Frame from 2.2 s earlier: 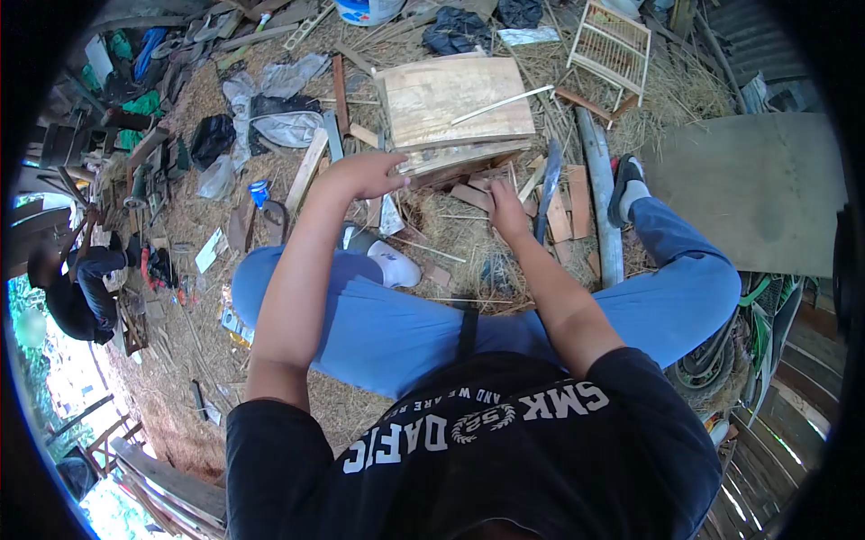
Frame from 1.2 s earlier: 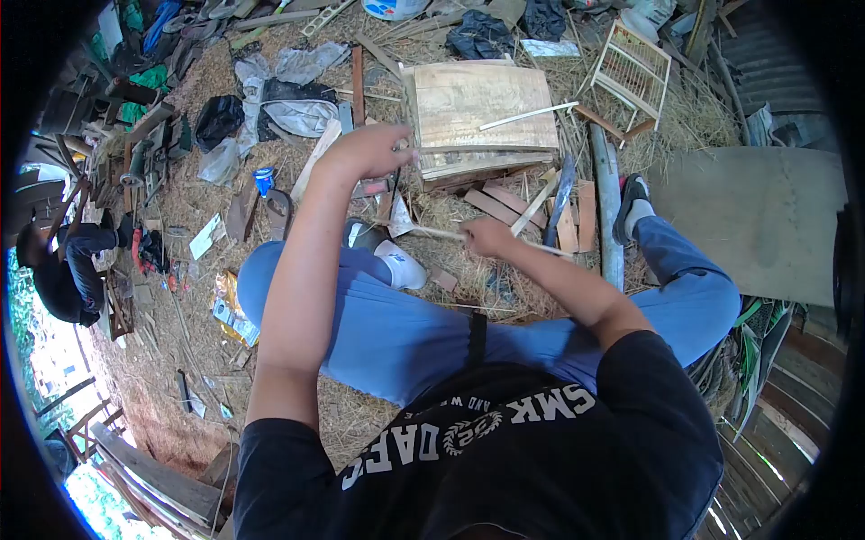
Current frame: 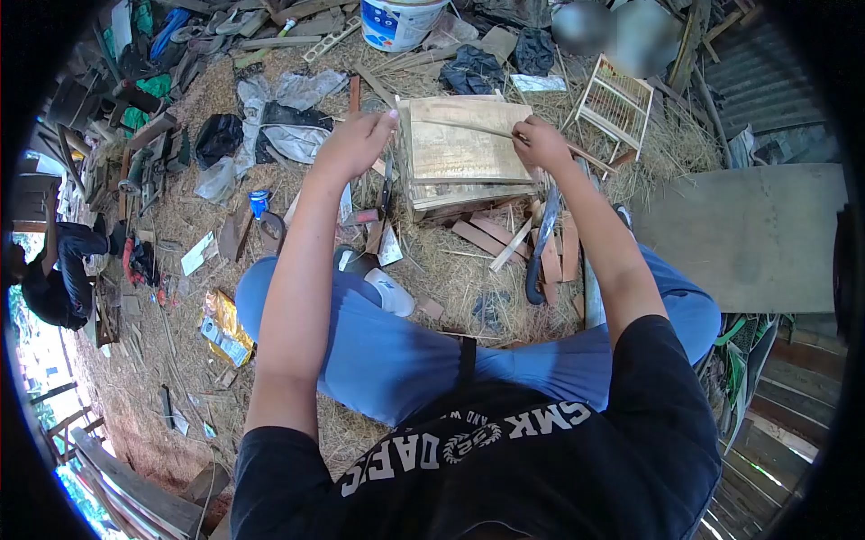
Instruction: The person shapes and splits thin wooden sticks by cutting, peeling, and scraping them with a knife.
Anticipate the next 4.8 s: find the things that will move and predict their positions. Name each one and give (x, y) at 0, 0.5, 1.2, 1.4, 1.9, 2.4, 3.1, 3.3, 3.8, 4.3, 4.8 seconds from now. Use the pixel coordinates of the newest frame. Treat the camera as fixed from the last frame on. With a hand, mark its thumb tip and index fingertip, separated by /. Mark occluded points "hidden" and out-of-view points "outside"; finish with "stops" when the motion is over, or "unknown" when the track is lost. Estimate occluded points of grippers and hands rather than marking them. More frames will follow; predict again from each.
long knife with black handle: (543, 240) (543, 240) (543, 240) (549, 228) (546, 234) (565, 211) (580, 156) (550, 161) (540, 163) (534, 169) (549, 176)
long thin bamboo stick: (462, 124) (470, 123) (506, 169) (511, 177) (525, 176) (492, 161) (466, 147) (465, 141) (504, 122) (493, 122) (498, 135)
left hand: (393, 113)/(384, 121) (397, 133)/(385, 128) (451, 188)/(446, 179) (457, 195)/(455, 183) (456, 190)/(461, 179) (439, 141)/(433, 119) (441, 119)/(428, 108) (440, 115)/(429, 103) (443, 107)/(442, 87) (430, 100)/(428, 83) (427, 103)/(426, 88)
right hand: (517, 142)/(517, 135) (511, 112)/(496, 95) (549, 194)/(559, 188) (528, 254)/(541, 245) (527, 267)/(528, 254) (557, 204)/(565, 202) (557, 224)/(575, 200) (534, 231)/(548, 204) (522, 225)/(530, 196) (517, 231)/(517, 209) (522, 211)/(517, 205)

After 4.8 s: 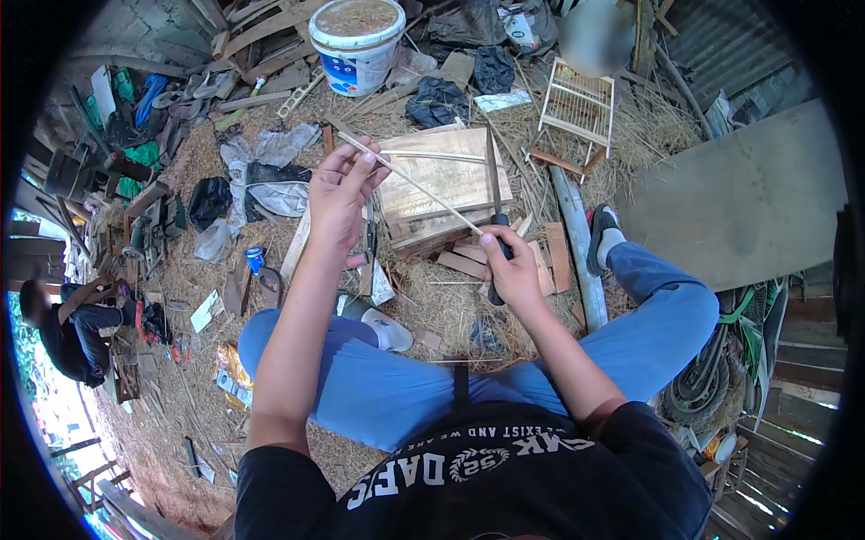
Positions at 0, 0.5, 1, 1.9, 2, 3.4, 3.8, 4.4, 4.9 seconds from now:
long knife with black handle: (496, 200) (510, 202) (510, 203) (508, 205) (509, 202) (404, 150) (405, 152) (400, 157) (397, 158)
long thin bamboo stick: (409, 182) (416, 187) (415, 187) (408, 186) (390, 172) (402, 172) stops
left hand: (367, 156)/(367, 140) (375, 160)/(378, 142) (376, 161)/(379, 144) (371, 157)/(367, 148) (367, 152)/(361, 145) (414, 172)/(413, 163) stops
right hand: (480, 237)/(476, 232) (478, 247)/(481, 245) (477, 249)/(481, 245) (473, 251)/(482, 237) (476, 249)/(490, 223) (439, 221)/(445, 179) (442, 220)/(447, 176) (437, 222)/(442, 178) (429, 226)/(434, 182)

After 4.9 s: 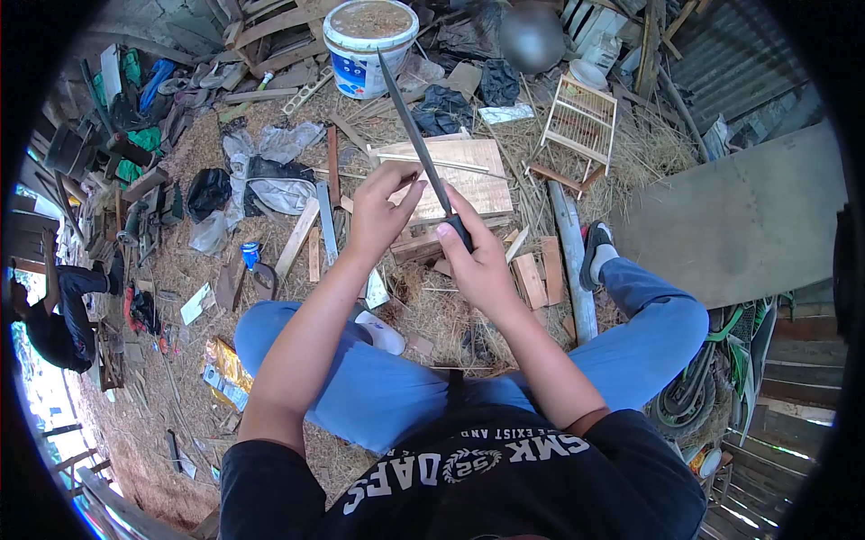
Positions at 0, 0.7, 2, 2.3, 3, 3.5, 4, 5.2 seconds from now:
long knife with black handle: (424, 159) (428, 160) (439, 162) (423, 182) (415, 211) stops
long thin bamboo stick: (411, 181) (416, 182) (426, 184) (420, 189) (428, 188) (430, 196) (400, 198) (383, 199)
left hand: (421, 181)/(421, 170) (421, 183)/(421, 176) (418, 177)/(417, 170) (417, 181)/(415, 175) (405, 188)/(401, 182) (401, 198)/(395, 194) (387, 186)/(384, 181) (375, 185)/(369, 183)
right hand: (439, 230)/(447, 188) (445, 227)/(450, 188) (447, 223)/(459, 222) (434, 234)/(444, 233) (423, 255)/(434, 250) (425, 258)/(436, 251) (427, 257)/(439, 255) (415, 256)/(427, 256)

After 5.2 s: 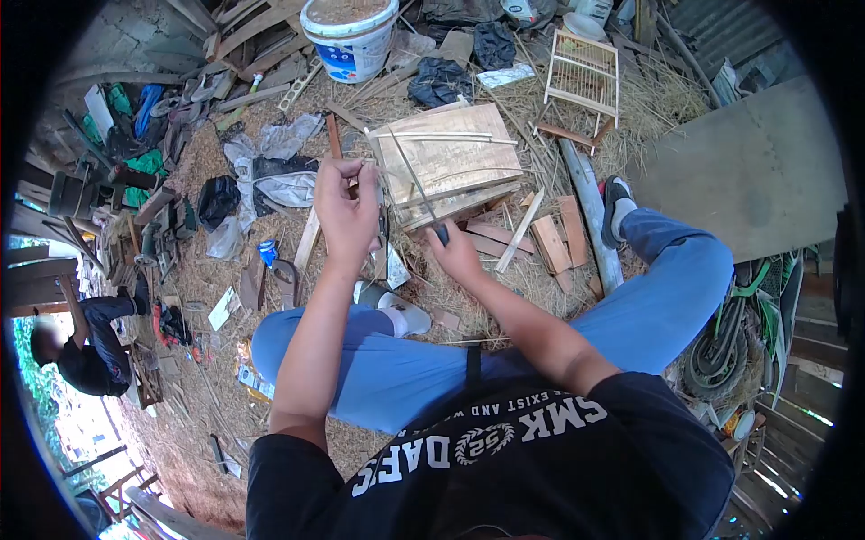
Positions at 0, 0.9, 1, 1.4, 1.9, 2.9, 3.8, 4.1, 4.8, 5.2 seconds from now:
long knife with black handle: (422, 193) (398, 186) (412, 191) (425, 199) (433, 208) (401, 197) (409, 198) (411, 194) (432, 201) (436, 204)
long thin bamboo stick: (378, 182) (401, 181) (400, 183) (399, 182) (396, 178) stops
left hand: (368, 169)/(361, 168) (372, 183)/(381, 175) (375, 185)/(382, 176) (374, 183)/(380, 174) (369, 177)/(377, 167) (367, 172)/(372, 165) (364, 172)/(369, 164) (367, 172)/(374, 163) (364, 170)/(372, 161) (363, 162)/(372, 155)
right hand: (426, 233)/(439, 231) (418, 221)/(419, 234) (426, 219)/(422, 228) (441, 222)/(438, 235) (447, 227)/(449, 248) (422, 225)/(425, 241) (429, 228)/(428, 239) (433, 223)/(433, 238) (443, 225)/(450, 241) (447, 226)/(449, 250)

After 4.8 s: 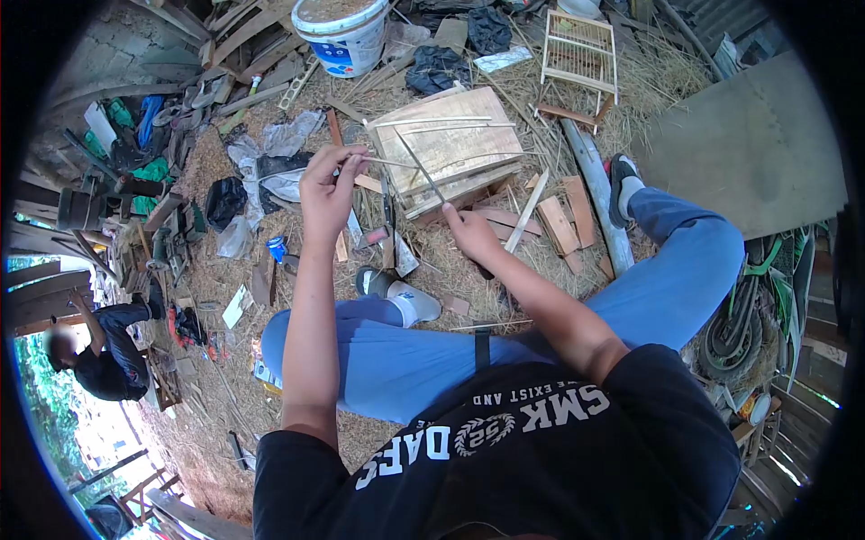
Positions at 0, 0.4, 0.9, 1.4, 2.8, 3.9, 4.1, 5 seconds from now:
long knife with black handle: (432, 186) (436, 189) (423, 184) (410, 179) (398, 189) (429, 188) (402, 189) (399, 187)
left hand: (358, 159)/(365, 150) (357, 152)/(364, 143) (359, 157)/(367, 149) (361, 152)/(366, 143) (352, 168)/(361, 158) (363, 179)/(371, 171) (365, 184)/(373, 176) (352, 171)/(357, 162)
right hand: (444, 209)/(453, 226) (448, 210)/(452, 234) (437, 205)/(441, 231) (432, 208)/(437, 234) (420, 220)/(422, 228) (442, 212)/(443, 228) (426, 217)/(425, 224) (420, 213)/(420, 226)

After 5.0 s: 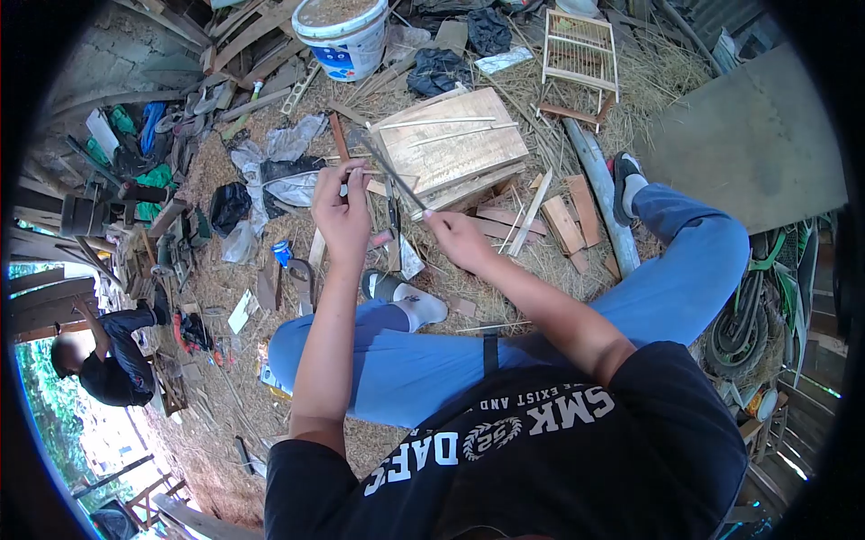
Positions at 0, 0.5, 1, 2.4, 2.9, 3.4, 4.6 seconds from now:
long knife with black handle: (404, 189) (400, 184) (399, 187) (423, 193) (427, 190) (424, 185) (584, 68)
long thin bamboo stick: (381, 173) (360, 158) (341, 163) (346, 166) (382, 166) (387, 169) (515, 127)
left hand: (357, 172)/(362, 164) (357, 161)/(358, 154) (361, 163)/(360, 162) (363, 167)/(368, 157) (370, 163)/(376, 153) (381, 167)/(385, 158) (436, 161)/(441, 160)
right hand: (425, 214)/(426, 228) (420, 213)/(424, 230) (419, 215)/(423, 235) (440, 217)/(446, 238) (445, 210)/(454, 241) (447, 211)/(457, 247) (579, 106)/(582, 114)

